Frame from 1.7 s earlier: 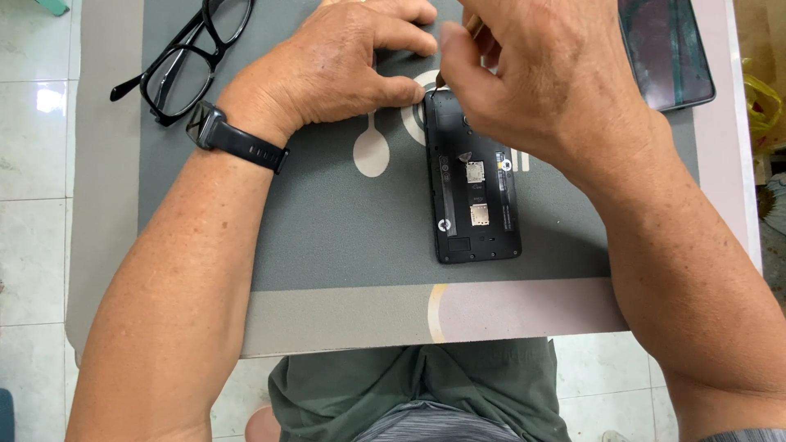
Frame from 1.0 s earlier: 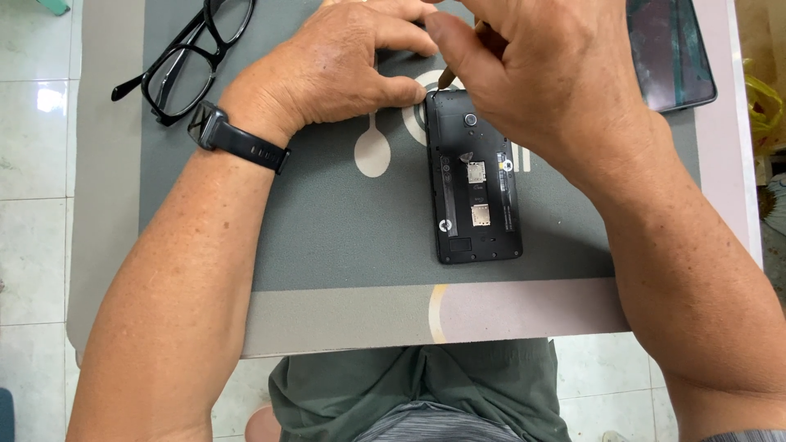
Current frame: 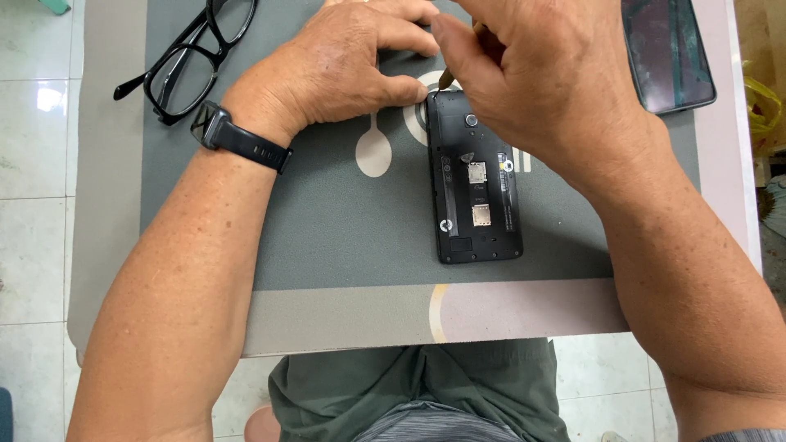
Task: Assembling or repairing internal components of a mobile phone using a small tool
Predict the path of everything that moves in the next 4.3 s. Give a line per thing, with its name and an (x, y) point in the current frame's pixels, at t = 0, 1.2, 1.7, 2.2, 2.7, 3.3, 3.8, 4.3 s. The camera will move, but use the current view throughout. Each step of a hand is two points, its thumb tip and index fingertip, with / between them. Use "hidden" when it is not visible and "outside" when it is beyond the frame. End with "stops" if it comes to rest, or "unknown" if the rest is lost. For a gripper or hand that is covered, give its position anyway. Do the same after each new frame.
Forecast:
small brass precision screwdriver: (472, 42) (472, 42) (470, 41) (471, 42) (486, 100) (483, 96) (488, 83) (556, 77)
right hand: (475, 15)/(497, 40) (442, 19)/(501, 48) (465, 19)/(503, 42) (476, 16)/(514, 47) (497, 66)/(440, 70) (479, 67)/(436, 70) (496, 54)/(448, 37) (572, 60)/(518, 29)

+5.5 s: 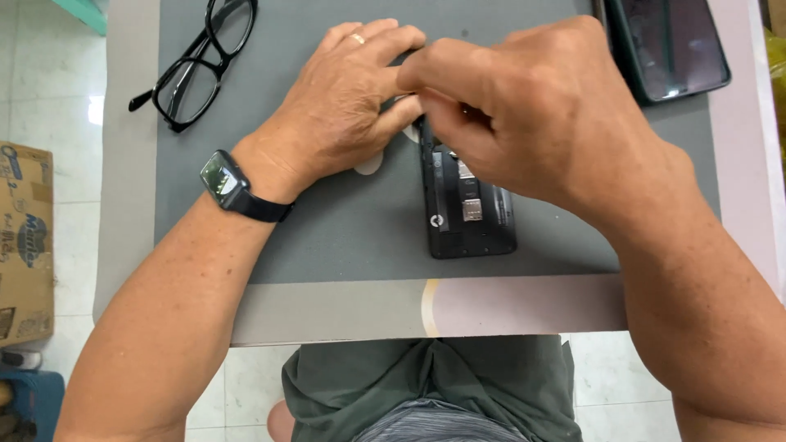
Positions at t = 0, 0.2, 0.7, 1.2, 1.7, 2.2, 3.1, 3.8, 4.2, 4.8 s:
small brass precision screwdriver: (467, 109) (452, 103) (451, 106) (451, 103) (450, 105) (457, 114) (451, 109) stops
left hand: (421, 97)/(425, 82) (417, 94)/(423, 77) (405, 89)/(421, 78) (394, 88)/(409, 89) (384, 94)/(402, 96) (392, 77)/(406, 74) (401, 80)/(408, 74) (403, 80)/(408, 83) (405, 85)/(413, 85) (405, 84)/(407, 79)
right hand: (455, 77)/(417, 92) (471, 97)/(397, 85) (444, 73)/(394, 70) (442, 76)/(387, 68) (446, 78)/(393, 71) (468, 93)/(422, 94) (464, 90)/(399, 81) (458, 89)/(393, 77) (456, 83)/(397, 76) (438, 74)/(410, 86)

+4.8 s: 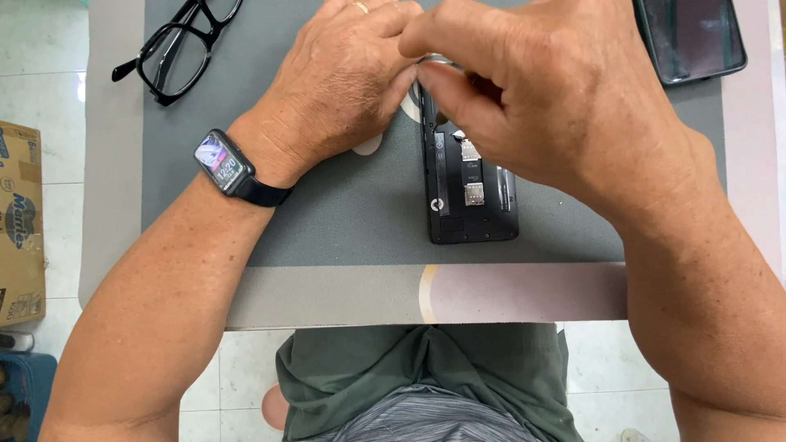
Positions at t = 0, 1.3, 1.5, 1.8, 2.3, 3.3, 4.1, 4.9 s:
small brass precision screwdriver: (468, 79) (468, 72) (466, 74) (462, 79) (466, 95) (460, 90) hidden (465, 85)
left hand: (414, 58)/(417, 52) (410, 59)/(391, 78) (412, 59)/(396, 78) (418, 58)/(413, 64) (407, 60)/(402, 66) (396, 64)/(397, 63) (411, 76)/(412, 57) (447, 91)/(458, 54)
right hand: (454, 43)/(424, 55) (477, 58)/(435, 51) (467, 52)/(409, 42) (473, 48)/(413, 49) (483, 56)/(406, 66) (481, 85)/(390, 67) (432, 89)/(401, 70) (467, 81)/(395, 65)

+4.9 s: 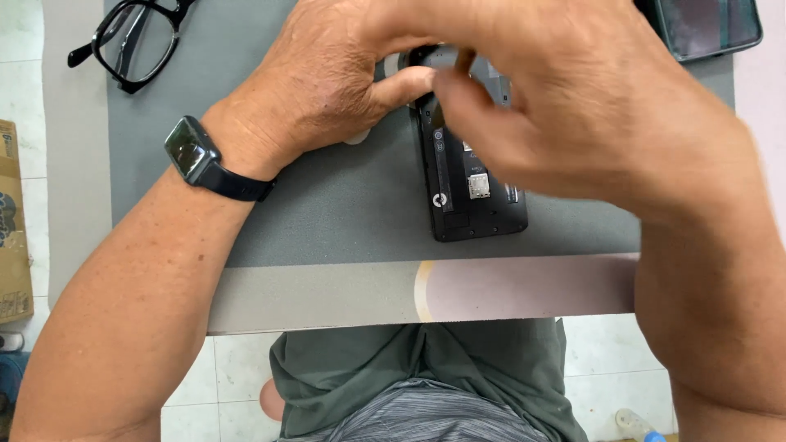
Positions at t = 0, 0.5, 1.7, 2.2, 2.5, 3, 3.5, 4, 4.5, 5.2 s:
small brass precision screwdriver: (463, 66) (464, 78) (464, 73) (463, 72) (463, 74) (461, 80) (463, 81) (455, 99) (449, 97) (467, 81)
left hand: (442, 73)/(454, 31) (447, 76)/(432, 55) (439, 73)/(459, 37) (445, 70)/(438, 52) (443, 71)/(435, 57) (431, 77)/(432, 58) (447, 73)/(441, 45) (443, 56)/(421, 47) (415, 58)/(398, 55) (446, 70)/(437, 45)
right hand: (465, 62)/(383, 44) (442, 67)/(365, 43) (448, 57)/(421, 44) (461, 81)/(388, 63) (451, 70)/(396, 49) (483, 85)/(427, 54) (452, 59)/(398, 69) (448, 95)/(378, 90) (434, 96)/(357, 103) (406, 73)/(389, 61)

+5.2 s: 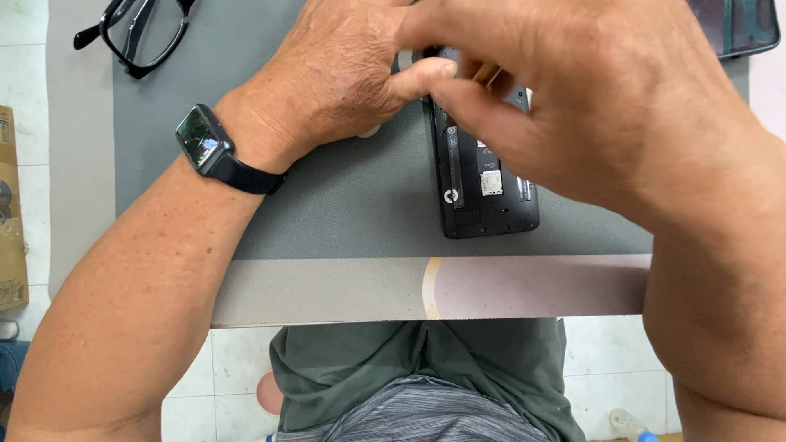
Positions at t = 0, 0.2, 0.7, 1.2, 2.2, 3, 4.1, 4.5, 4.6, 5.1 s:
small brass precision screwdriver: (484, 75) (481, 71) (475, 80) (488, 76) (481, 76) (480, 84) (502, 66) (486, 71) (486, 70) (480, 78)
left hand: (460, 64)/(451, 39) (447, 64)/(459, 45) (449, 59)/(434, 49) (462, 66)/(457, 37) (449, 67)/(444, 45) (442, 70)/(424, 52) (444, 66)/(452, 35) (447, 68)/(462, 33) (447, 67)/(461, 28) (458, 64)/(455, 49)
right hand: (422, 66)/(405, 52) (431, 66)/(423, 39) (451, 77)/(411, 64) (461, 52)/(418, 52) (454, 53)/(433, 49) (478, 65)/(431, 46) (446, 105)/(530, 66) (484, 58)/(471, 48) (485, 52)/(492, 57) (472, 67)/(422, 51)

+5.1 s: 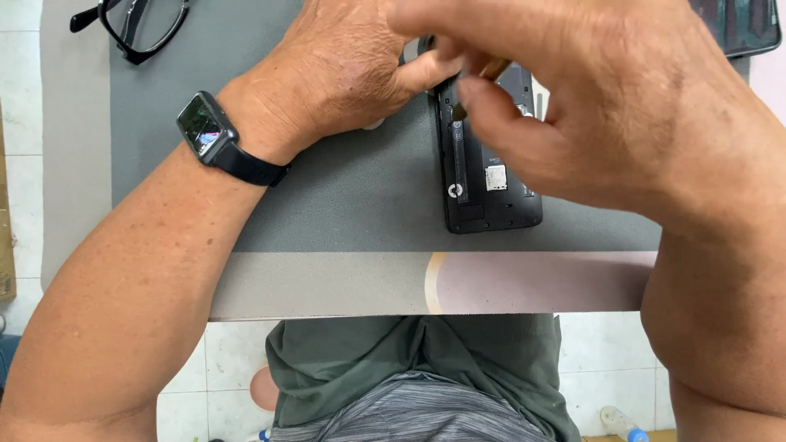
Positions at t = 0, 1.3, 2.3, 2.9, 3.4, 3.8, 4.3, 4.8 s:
left hand: (467, 57)/(464, 43) (445, 62)/(443, 59) (448, 57)/(484, 9) (453, 59)/(457, 32) (454, 60)/(459, 39) (462, 53)/(443, 36) (462, 59)/(470, 26) (457, 63)/(442, 55)
right hand: (484, 59)/(435, 41) (472, 37)/(431, 49) (497, 62)/(471, 37) (485, 38)/(538, 53) (500, 53)/(432, 41) (487, 70)/(448, 48) (466, 47)/(448, 36) (479, 60)/(483, 62)

